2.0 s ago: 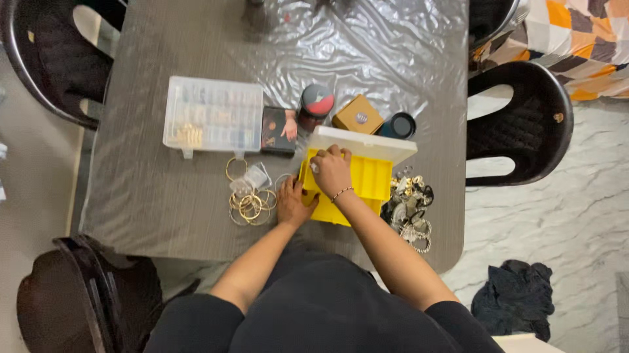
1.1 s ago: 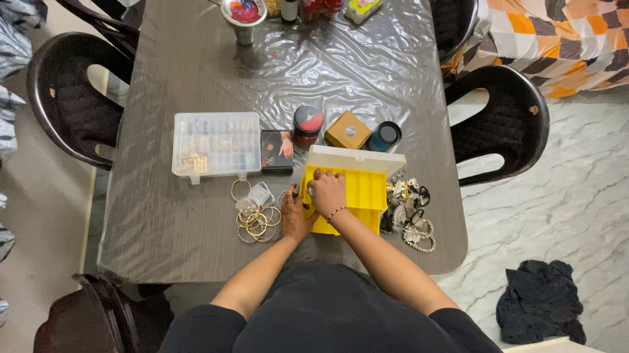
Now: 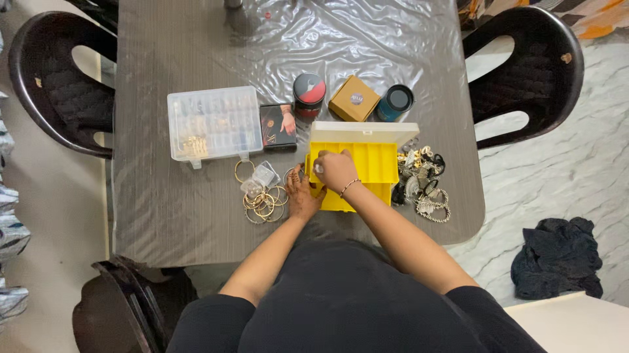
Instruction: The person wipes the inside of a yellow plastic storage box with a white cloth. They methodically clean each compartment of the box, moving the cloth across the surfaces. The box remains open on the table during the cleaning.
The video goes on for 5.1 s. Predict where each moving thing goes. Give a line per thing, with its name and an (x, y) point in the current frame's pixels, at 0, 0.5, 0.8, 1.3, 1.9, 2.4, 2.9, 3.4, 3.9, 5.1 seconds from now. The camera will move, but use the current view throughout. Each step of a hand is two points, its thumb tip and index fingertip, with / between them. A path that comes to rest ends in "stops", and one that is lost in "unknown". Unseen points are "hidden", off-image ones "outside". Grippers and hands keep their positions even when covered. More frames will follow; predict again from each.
white cloth: (318, 169) (318, 174) (317, 171) (316, 147) (320, 169) (351, 158) (374, 165) (342, 158) (334, 148) (329, 151)
yellow storage box with clear lid: (356, 167) (356, 167) (355, 164) (355, 161) (355, 159) (355, 158) (358, 158) (355, 156) (355, 156) (350, 152)
right hand: (315, 172)/(318, 170) (319, 178)/(317, 178) (316, 174)/(317, 173) (313, 146)/(316, 144) (317, 170)/(316, 166) (349, 162)/(349, 153) (376, 156)/(368, 153) (340, 162)/(338, 151) (331, 150)/(331, 144) (327, 154)/(328, 149)

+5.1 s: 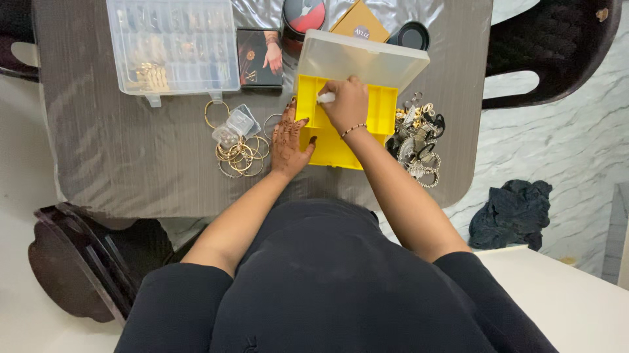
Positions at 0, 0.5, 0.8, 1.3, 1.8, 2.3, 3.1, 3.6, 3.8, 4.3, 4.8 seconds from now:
white cloth: (326, 98) (327, 110) (326, 117) (324, 120) (323, 115) (321, 107) (325, 116) (328, 88) (328, 85) (325, 90) (323, 116)
right hand: (322, 101)/(325, 95) (322, 120)/(322, 109) (325, 126)/(318, 116) (328, 123)/(318, 125) (325, 123)/(318, 116) (332, 111)/(321, 108) (326, 117)/(322, 114) (327, 88)/(328, 83) (326, 88)/(329, 83) (323, 96)/(324, 86) (319, 124)/(322, 114)

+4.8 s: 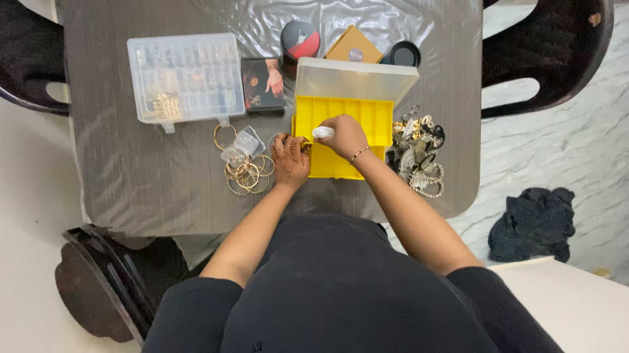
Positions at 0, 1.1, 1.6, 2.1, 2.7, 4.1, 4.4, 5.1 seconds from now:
white cloth: (322, 132) (321, 97) (332, 98) (322, 99) (331, 96) (319, 119) (319, 141) (315, 143)
right hand: (318, 141)/(321, 131) (315, 101)/(320, 93) (325, 97)/(336, 97) (317, 100)/(324, 97) (321, 98)/(332, 95) (328, 121)/(317, 115) (331, 143)/(318, 137) (325, 142)/(322, 140)

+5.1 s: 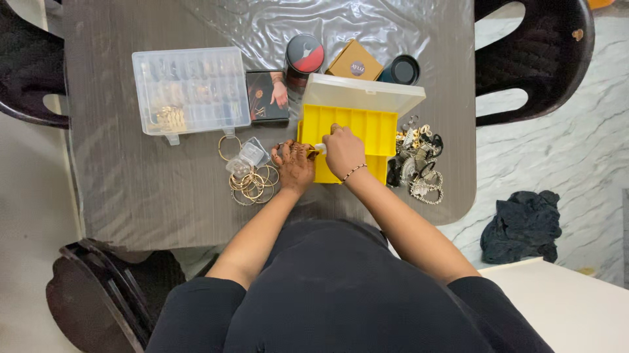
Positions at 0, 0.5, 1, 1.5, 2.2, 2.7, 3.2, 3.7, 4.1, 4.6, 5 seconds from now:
white cloth: (320, 148) (325, 141) (326, 115) (329, 147) (338, 106) (340, 120) (317, 117) (315, 122) (315, 120) (313, 119) (315, 127)
right hand: (330, 147)/(327, 146) (330, 142)/(324, 137) (331, 120)/(326, 110) (331, 151)/(327, 142) (331, 106)/(342, 105) (331, 124)/(339, 117) (321, 131)/(316, 110) (319, 133)/(316, 110) (308, 136)/(317, 112) (303, 128)/(316, 110) (305, 135)/(315, 126)

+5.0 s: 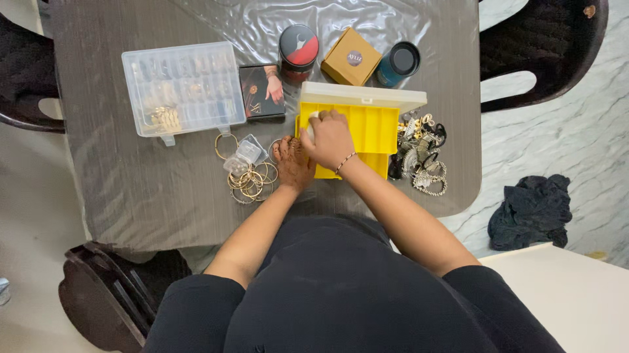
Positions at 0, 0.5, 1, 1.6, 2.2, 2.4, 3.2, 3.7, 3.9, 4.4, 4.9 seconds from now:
white cloth: (313, 124) (311, 141) (337, 110) (330, 109) (332, 140) (345, 135) (345, 107) (340, 127) (339, 113) (338, 110) (342, 138)
yellow storage box with clear lid: (351, 129) (350, 126) (351, 124) (349, 118) (351, 122) (349, 123) (350, 123) (351, 121) (348, 119) stops
right hand: (303, 132)/(313, 123) (308, 151)/(310, 139) (341, 123)/(338, 104) (327, 130)/(329, 106) (335, 158)/(329, 142) (349, 150)/(342, 134) (344, 112)/(346, 102) (339, 139)/(339, 126) (341, 131)/(339, 109) (339, 127)/(339, 106) (343, 153)/(340, 139)

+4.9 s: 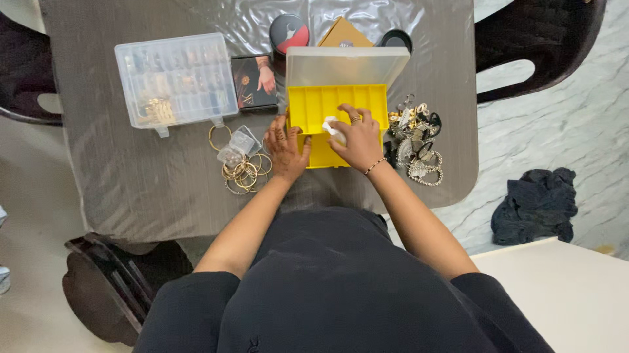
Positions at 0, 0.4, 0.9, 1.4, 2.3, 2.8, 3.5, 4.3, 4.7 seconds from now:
white cloth: (333, 127) (339, 134) (334, 135) (344, 128) (344, 130) (342, 134) (346, 141) (359, 122) (349, 106)
yellow storage box with clear lid: (338, 107) (339, 111) (341, 122) (348, 125) (348, 117) (353, 117) (349, 121) (345, 124) (343, 122)
left hand: (308, 141)/(297, 129) (321, 141)/(317, 99) (312, 138)/(317, 104) (343, 188)/(326, 143) (352, 181)/(327, 138) (352, 181)/(329, 139) (348, 180)/(330, 139) (347, 182)/(325, 143) (352, 179)/(325, 141)
right hand: (334, 142)/(331, 128) (338, 144)/(337, 127) (334, 140)/(334, 122) (345, 134)/(340, 124) (347, 136)/(343, 131) (347, 134)/(341, 129) (348, 145)/(346, 139) (360, 124)/(354, 114) (350, 109)/(345, 103)

